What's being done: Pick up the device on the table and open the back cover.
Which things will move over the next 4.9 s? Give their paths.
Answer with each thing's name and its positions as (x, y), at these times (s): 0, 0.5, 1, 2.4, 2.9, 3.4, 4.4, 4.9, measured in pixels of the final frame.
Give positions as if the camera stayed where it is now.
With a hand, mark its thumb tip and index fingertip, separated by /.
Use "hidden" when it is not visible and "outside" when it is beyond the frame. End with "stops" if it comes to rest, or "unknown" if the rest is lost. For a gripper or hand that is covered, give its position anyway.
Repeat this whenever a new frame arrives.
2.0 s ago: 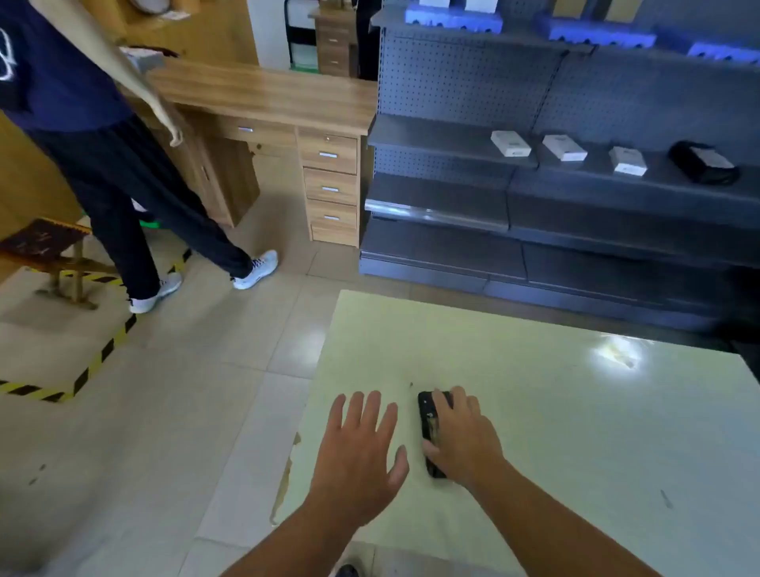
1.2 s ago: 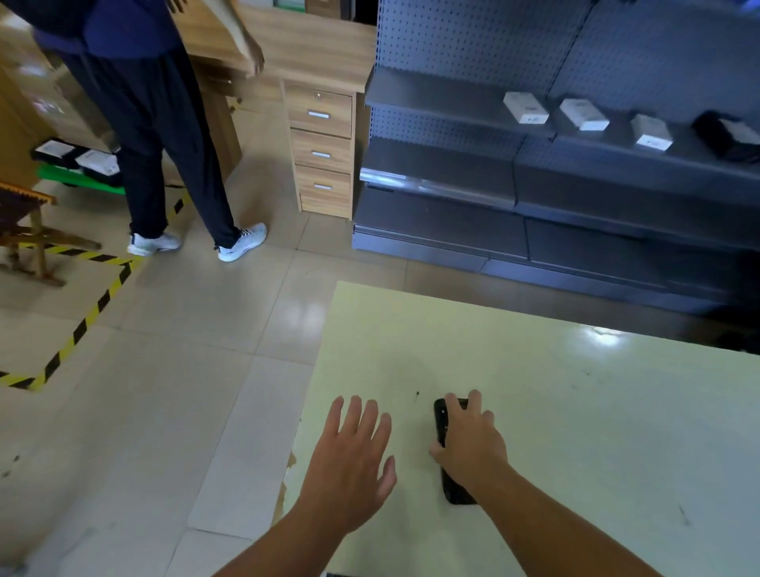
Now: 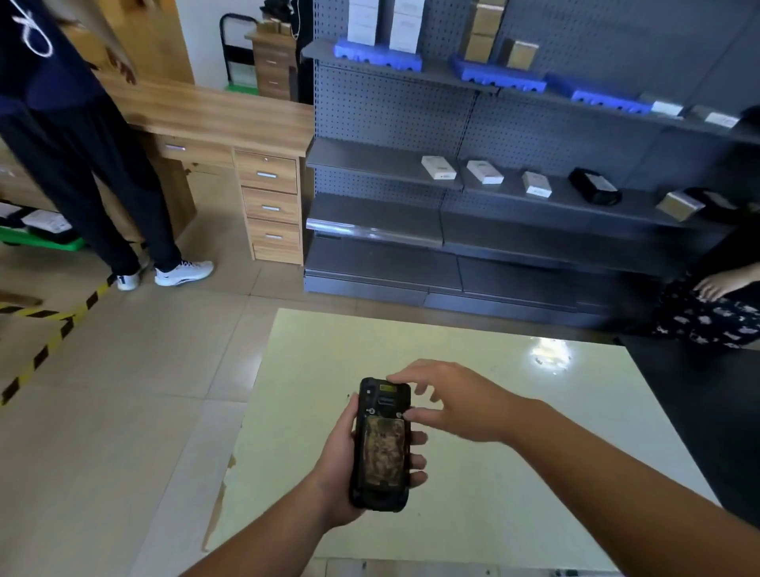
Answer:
black handheld device: (382, 444) (396, 454) (403, 445) (396, 441) (377, 428) (369, 418) (358, 404) (366, 405)
mottled brown back cover: (385, 452) (396, 459) (404, 450) (396, 446) (379, 434) (373, 424) (365, 416) (374, 420)
left hand: (364, 389)/(419, 420) (383, 393)/(436, 421) (381, 391)/(436, 420) (378, 388)/(427, 418) (352, 384)/(398, 407) (347, 378)/(393, 389) (341, 359)/(381, 380) (339, 366)/(385, 375)
right hand: (402, 410)/(383, 381) (419, 396)/(399, 386) (385, 405)/(395, 384) (406, 393)/(397, 377) (376, 413)/(381, 392) (374, 388)/(372, 386) (364, 389)/(349, 396) (380, 373)/(377, 381)

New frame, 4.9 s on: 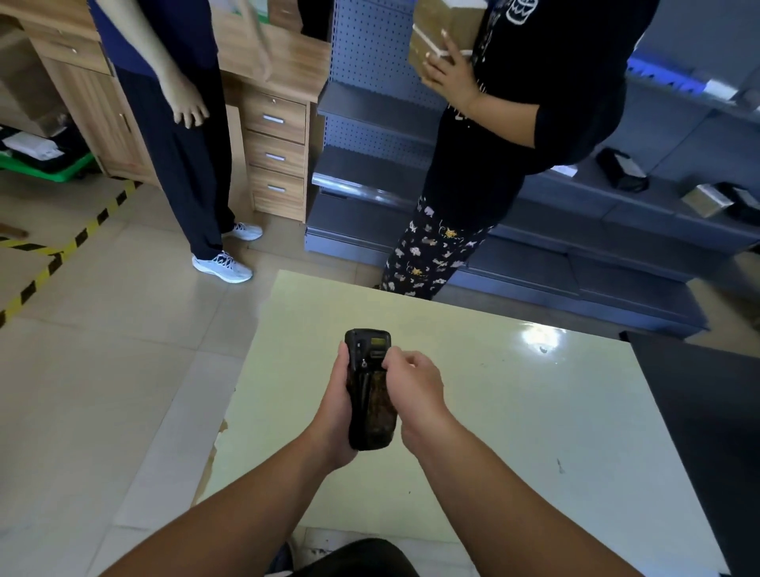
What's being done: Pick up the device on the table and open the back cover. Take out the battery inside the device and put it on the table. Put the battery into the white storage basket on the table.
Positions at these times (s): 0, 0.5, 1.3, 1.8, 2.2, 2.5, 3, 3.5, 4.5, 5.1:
black handheld device: (370, 389) (367, 386) (372, 394) (365, 401) (383, 393) (386, 395) (379, 391) (365, 415) (379, 415) hidden
mottled brown back cover: (378, 406) (384, 386) (447, 386) (433, 403) hidden hidden hidden hidden (475, 414) hidden
black battery with red label: hidden hidden (374, 400) (368, 405) (384, 403) (385, 399) (390, 399) (403, 397) (567, 439) hidden
left hand: (345, 345)/(393, 358) (346, 341)/(396, 358) (345, 351)/(395, 369) (339, 367)/(382, 384) (358, 351)/(401, 373) (353, 352)/(401, 372) (346, 350)/(400, 374) (362, 381)/(366, 402) (479, 444)/(481, 420) outside
right hand: (389, 358)/(385, 365) (359, 390)/(393, 345) (432, 383)/(456, 377) (418, 394)/(438, 372) (388, 423)/(380, 378) (399, 408)/(387, 375) (378, 411)/(387, 393) (396, 415)/(400, 384) (546, 451)/(554, 433) outside

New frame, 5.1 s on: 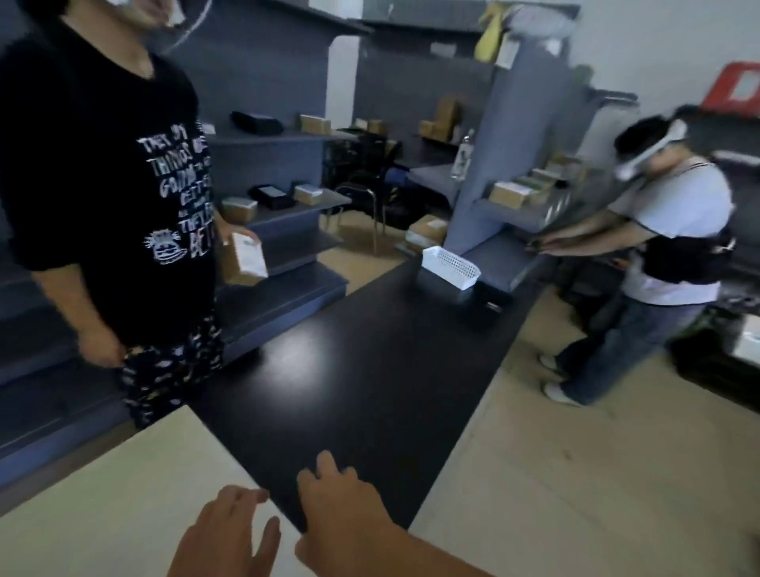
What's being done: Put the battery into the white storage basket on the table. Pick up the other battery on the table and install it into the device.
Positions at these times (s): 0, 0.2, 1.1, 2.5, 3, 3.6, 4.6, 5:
black battery with red label: hidden hidden (495, 298) (454, 257) (462, 253) (466, 254) hidden hidden
black battery with red label: (493, 307) (493, 307) (493, 307) (493, 307) (493, 307) (495, 308) (472, 339) (452, 433)
left hand: (287, 512)/(279, 490) (364, 461)/(354, 441) (473, 314)/(461, 307) (449, 263)/(438, 265) (451, 274)/(441, 276) (459, 289)/(448, 293) (492, 360)/(475, 371) (470, 463)/(443, 481)
right hand: (308, 532)/(310, 477) (389, 468)/(383, 423) (487, 315)/(480, 302) (454, 269)/(449, 264) (465, 267)/(457, 260) (500, 308)/(482, 305) (486, 348)/(463, 348) (467, 441)/(439, 445)

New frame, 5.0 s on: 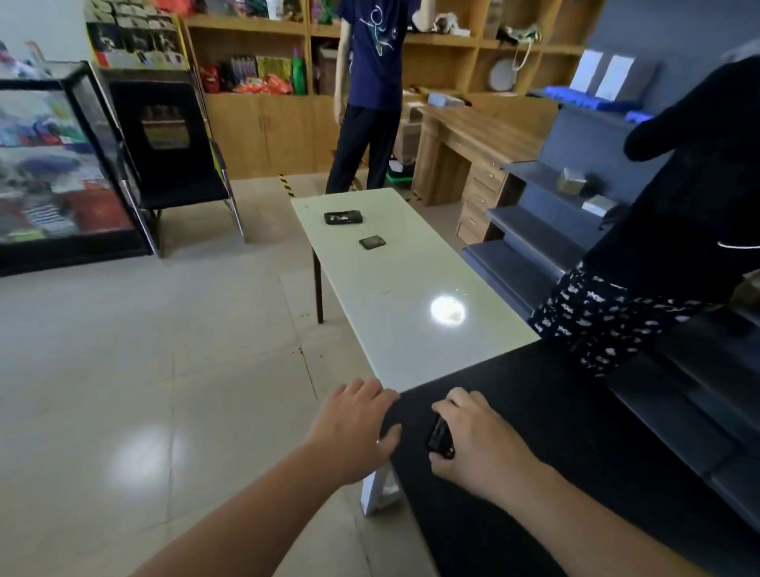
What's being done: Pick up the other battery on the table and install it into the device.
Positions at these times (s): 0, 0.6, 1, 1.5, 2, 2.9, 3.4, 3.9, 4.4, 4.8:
black handheld device: (343, 218) (343, 218) (343, 218) (343, 218) (343, 218) (349, 215) (339, 189) (349, 167) (355, 148) (353, 151)
black battery with red label: (441, 437) (357, 290) (330, 233) (335, 202) (337, 218) (340, 228) (338, 226) (359, 109) (351, 88) (346, 81)
left hand: (402, 422)/(399, 392) (324, 279)/(326, 269) (301, 216)/(306, 212) (320, 185)/(326, 185) (327, 197)/(331, 200) (344, 218)/(347, 213) (350, 179)/(352, 193) (358, 154)/(363, 169) (366, 134)/(370, 147) (365, 137)/(369, 150)
right hand: (426, 449)/(431, 408) (352, 292)/(358, 279) (324, 233)/(332, 226) (330, 200)/(338, 195) (332, 217)/(340, 215) (331, 233)/(351, 226) (333, 227)/(346, 224) (348, 108)/(367, 110) (340, 90)/(358, 86) (340, 80)/(352, 80)

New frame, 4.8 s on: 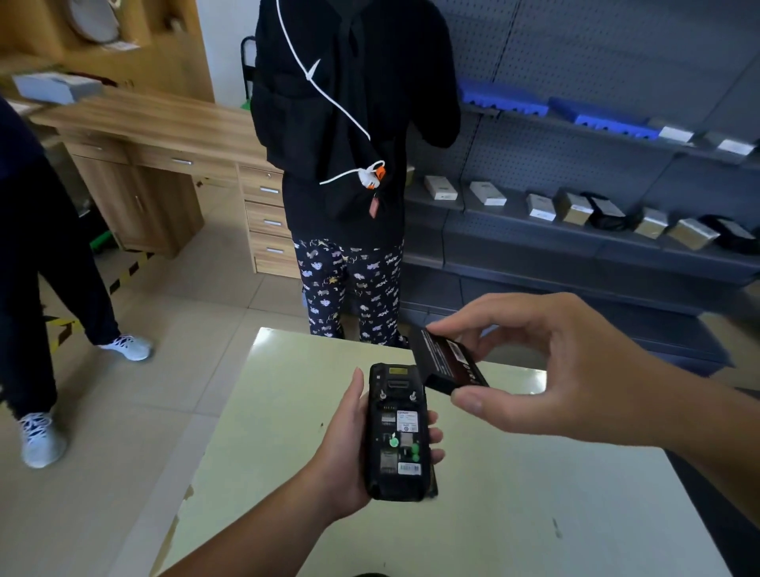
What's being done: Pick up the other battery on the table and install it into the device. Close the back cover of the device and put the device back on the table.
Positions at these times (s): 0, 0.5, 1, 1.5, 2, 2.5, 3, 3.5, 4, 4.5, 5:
black handheld device: (398, 432) (410, 443) (410, 434) (403, 440) (385, 445) (377, 427) (358, 437) (337, 447) (338, 442) (362, 416) (368, 424)
mottled brown back cover: (433, 485) (433, 485) (433, 485) (433, 485) (433, 485) (433, 485) (433, 485) (415, 467) (423, 468) (363, 413) (372, 427)
black battery with red label: (449, 363) (454, 409) (435, 443) (410, 459) (389, 452) (379, 435) (359, 443) (338, 454) (339, 450) hidden hidden
left hand: (363, 369)/(421, 395) (391, 372)/(438, 395) (377, 370)/(433, 391) (369, 374)/(422, 395) (351, 380)/(412, 407) (338, 364)/(405, 396) (327, 382)/(384, 403) (308, 408)/(357, 419) (308, 401)/(360, 411) (334, 360)/(387, 381) (339, 367)/(393, 389)
right hand: (461, 393)/(433, 335) (451, 432)/(462, 366) (442, 492)/(425, 410) (410, 501)/(394, 433) (384, 482)/(372, 425) (379, 464)/(365, 411) (402, 411)/(404, 379) (403, 492)/(407, 441) (415, 456)/(410, 447) (355, 396)/(346, 375) (364, 409)/(358, 384)

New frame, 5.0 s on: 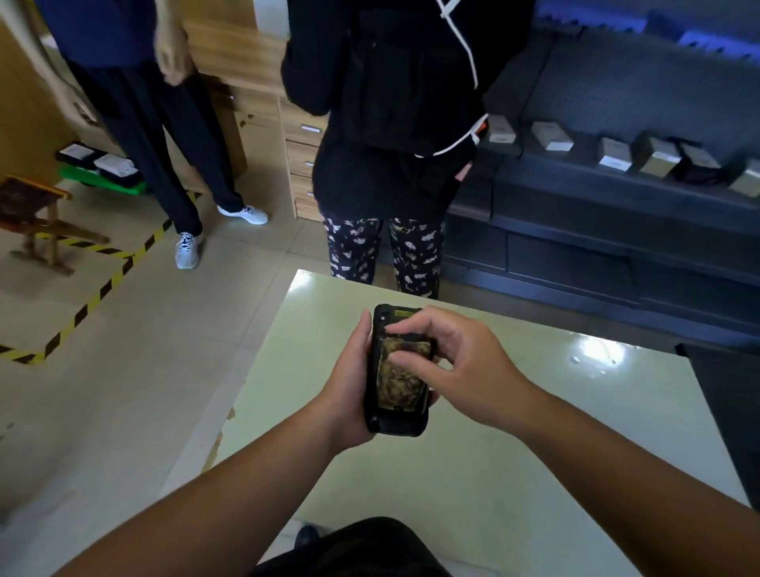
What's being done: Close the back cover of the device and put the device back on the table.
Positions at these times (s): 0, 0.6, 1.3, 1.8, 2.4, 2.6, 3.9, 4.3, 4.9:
black handheld device: (399, 371) (402, 376) (398, 372) (390, 386) (382, 387) (382, 391) (383, 415) (388, 426) (376, 434)
mottled brown back cover: (404, 375) (403, 381) (399, 377) (389, 393) (382, 393) (382, 398) (383, 421) hidden hidden
left hand: (373, 311)/(428, 340) (390, 309)/(438, 337) (397, 333)/(417, 339) (381, 346)/(404, 357) (366, 354)/(394, 366) (365, 357)/(394, 370) (363, 357)/(408, 384) unknown
right hand: (396, 356)/(392, 331) (404, 375)/(395, 344) (408, 345)/(395, 345) (402, 346)/(387, 366) (400, 352)/(392, 370) (402, 357)/(392, 376) (398, 372)/(400, 370) (364, 405)/(390, 365) (360, 422)/(378, 388)

